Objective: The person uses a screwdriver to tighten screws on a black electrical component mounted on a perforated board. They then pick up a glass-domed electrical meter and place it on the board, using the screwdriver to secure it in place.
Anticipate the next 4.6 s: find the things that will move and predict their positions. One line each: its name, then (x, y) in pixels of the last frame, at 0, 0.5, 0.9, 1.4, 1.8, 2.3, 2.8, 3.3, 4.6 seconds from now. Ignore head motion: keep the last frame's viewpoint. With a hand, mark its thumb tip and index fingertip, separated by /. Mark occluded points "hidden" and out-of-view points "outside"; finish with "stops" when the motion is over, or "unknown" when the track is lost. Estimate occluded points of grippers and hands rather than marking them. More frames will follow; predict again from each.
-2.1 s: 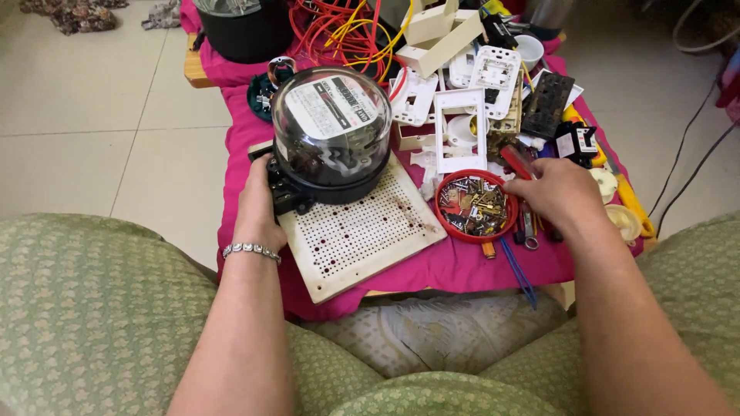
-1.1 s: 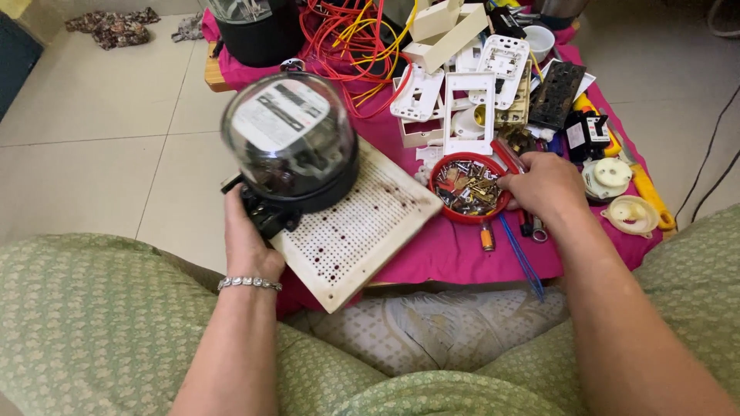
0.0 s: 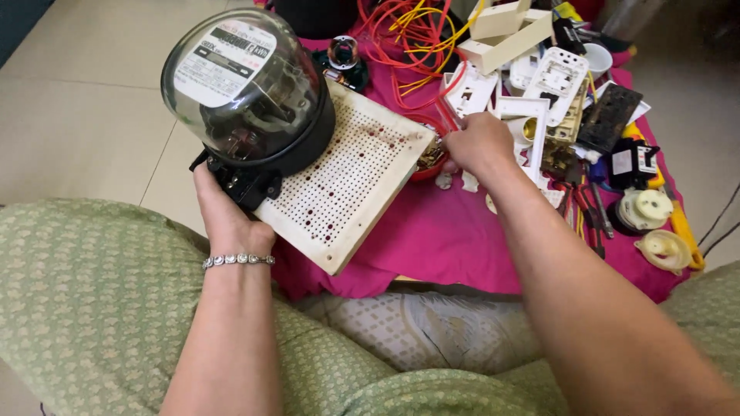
glass-domed electric meter: (246, 102) (249, 102) (252, 105) (276, 107) (329, 126) (314, 134) (305, 134) (344, 147) (357, 145)
cream perforated board: (331, 176) (326, 182) (328, 185) (345, 190) (370, 205) (378, 199) (368, 198) (386, 219) (398, 212)
red-handled screwdriver: (453, 121) (435, 116) (436, 107) (515, 139) (483, 184) (506, 178) (502, 170) (513, 183) (703, 188)
red bowl of screws: (425, 150) (394, 120) (391, 107) (414, 109) stops
small cream plastic ring: (493, 202) (493, 202) (493, 202) (493, 202) (493, 202) (493, 202) (493, 202) (502, 200) (656, 199)
left hand: (215, 148)/(231, 151) (208, 148)/(222, 153) (207, 150)/(221, 158) (228, 148)/(238, 156) (284, 170)/(290, 175) (283, 186)/(283, 181) (274, 187)/(275, 184) (302, 194)/(303, 192) (313, 198)/(327, 187)
right hand: (451, 143)/(453, 140) (423, 137)/(435, 137) (414, 131)/(430, 129) (500, 158)/(505, 153) (466, 184)/(477, 185) (495, 199)/(491, 186) (497, 196)/(497, 187) (507, 202)/(516, 193) (674, 205)/(699, 211)

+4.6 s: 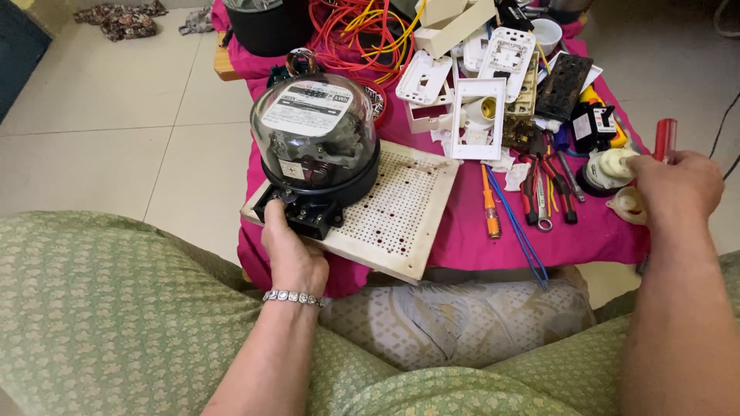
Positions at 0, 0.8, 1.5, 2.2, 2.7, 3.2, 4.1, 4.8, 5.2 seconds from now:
glass-domed electric meter: (314, 146) (316, 142) (317, 147) (322, 146) (326, 156) (317, 157) (316, 155) (325, 154) (326, 156)
cream perforated board: (364, 206) (355, 204) (356, 200) (363, 191) (361, 198) (361, 194) (359, 192) (367, 188) (367, 186)
red-handled screwdriver: (664, 146) (456, 156) (462, 160) (456, 141) (452, 142) (449, 149) (463, 140) (457, 141) (457, 144)
white rectangular switch frame: (478, 118) (478, 118) (476, 112) (478, 109) stops
left hand: (278, 202)/(292, 189) (290, 190)/(291, 194) (297, 202)/(290, 214) (323, 201)/(321, 227) (328, 217)/(342, 247) (317, 214)/(333, 245) (315, 217)/(332, 243) (331, 221)/(346, 254) (348, 226)/(361, 278)
right hand: (639, 166)/(665, 169) (433, 178)/(457, 179) (439, 178)/(452, 172) (440, 159)/(451, 156) (442, 162)/(454, 150) (443, 174)/(449, 155) (449, 163)/(454, 147) stops

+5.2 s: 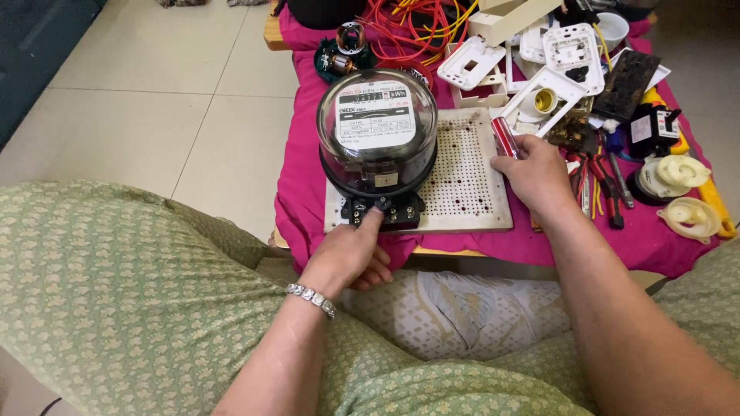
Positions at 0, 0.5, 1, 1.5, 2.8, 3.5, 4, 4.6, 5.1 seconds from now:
cream perforated board: (423, 173) (437, 195) stops
red-handled screwdriver: (505, 141) (525, 88) (493, 60) (502, 66) (437, 96) (438, 93) (429, 116) (429, 129) (435, 127)
left hand: (387, 212)/(393, 268) (380, 207)/(373, 206) (404, 225)/(401, 218) (409, 225)/(409, 214) (428, 203)/(416, 185) (434, 160)/(433, 149) (432, 158)/(429, 150) (431, 160)/(424, 161) (432, 165)/(423, 165)
right hand: (493, 163)/(502, 148) (519, 79)/(509, 88) (486, 67)/(480, 47) (493, 73)/(493, 53) (425, 117)/(426, 96) (428, 117)/(418, 95) outside/(407, 38) outside/(434, 77) (410, 69)/(436, 46)

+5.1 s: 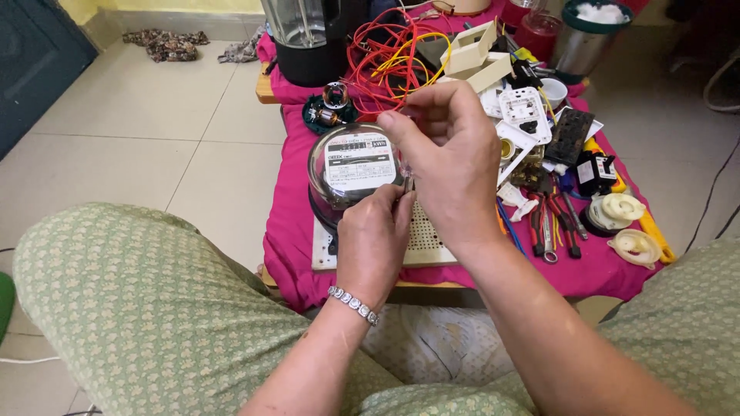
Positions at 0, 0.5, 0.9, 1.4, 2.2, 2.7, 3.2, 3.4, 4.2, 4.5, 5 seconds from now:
red-handled screwdriver: (410, 168) (412, 143) (408, 148) (396, 158) (407, 154) (411, 154) (415, 154) (416, 154) (423, 156) (412, 157) (415, 157)
left hand: (410, 200)/(403, 200) (407, 204)/(403, 198) (408, 205)/(396, 211) (402, 206)/(402, 206) (406, 212)/(402, 205) (404, 214)/(401, 206) (404, 224)/(404, 213) (403, 224)/(404, 217) (407, 228)/(400, 228) (406, 230)/(395, 237) (406, 229)/(403, 217)
right hand: (389, 123)/(409, 106) (389, 149)/(411, 105) (395, 171)/(408, 119) (384, 176)/(394, 145) (400, 169)/(403, 150) (396, 173)/(408, 153) (413, 168)/(418, 115) (415, 165)/(419, 115) (404, 175)/(419, 148) (407, 182)/(401, 140) (403, 176)/(401, 138)

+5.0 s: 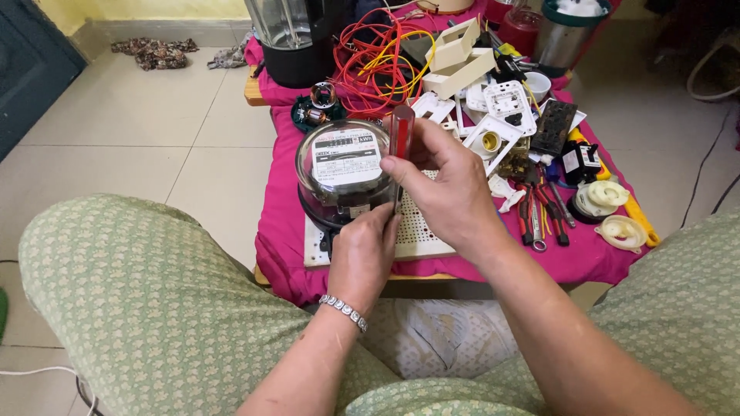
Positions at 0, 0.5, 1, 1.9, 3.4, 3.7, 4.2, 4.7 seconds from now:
left hand: (396, 221)/(393, 209) (397, 220)/(390, 221) (398, 221)/(392, 220) (397, 222)/(391, 225) (396, 222)/(392, 219) stops
right hand: (389, 168)/(386, 131) (388, 168)/(393, 127) (391, 164)/(398, 141) (378, 176)/(390, 147) (384, 171)/(394, 142) (398, 164)/(404, 105) (397, 172)/(399, 115) (393, 175)/(392, 124)

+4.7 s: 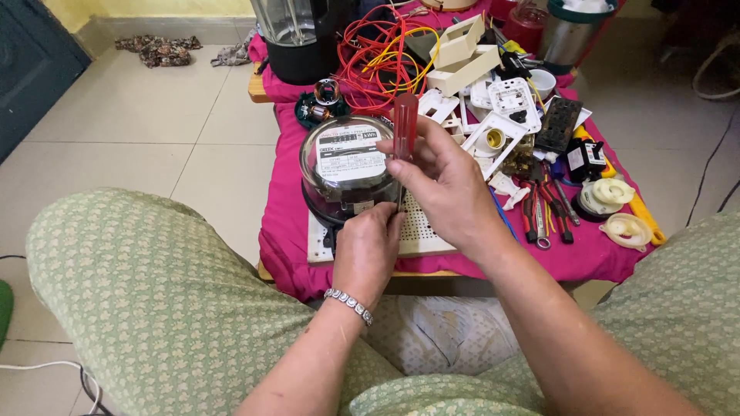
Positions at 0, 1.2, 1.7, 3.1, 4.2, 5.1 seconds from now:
red-handled screwdriver: (404, 142) (417, 146) (417, 146) (416, 141) (505, 122) (482, 183)
left hand: (400, 219)/(396, 214) (403, 222)/(394, 219) (404, 224)/(396, 216) (398, 221)/(397, 216) (415, 228)/(423, 220) (446, 204)/(447, 197)
right hand: (395, 170)/(395, 119) (398, 166)/(397, 118) (395, 175)/(399, 132) (403, 165)/(402, 148) (486, 140)/(488, 117) (456, 199)/(461, 208)

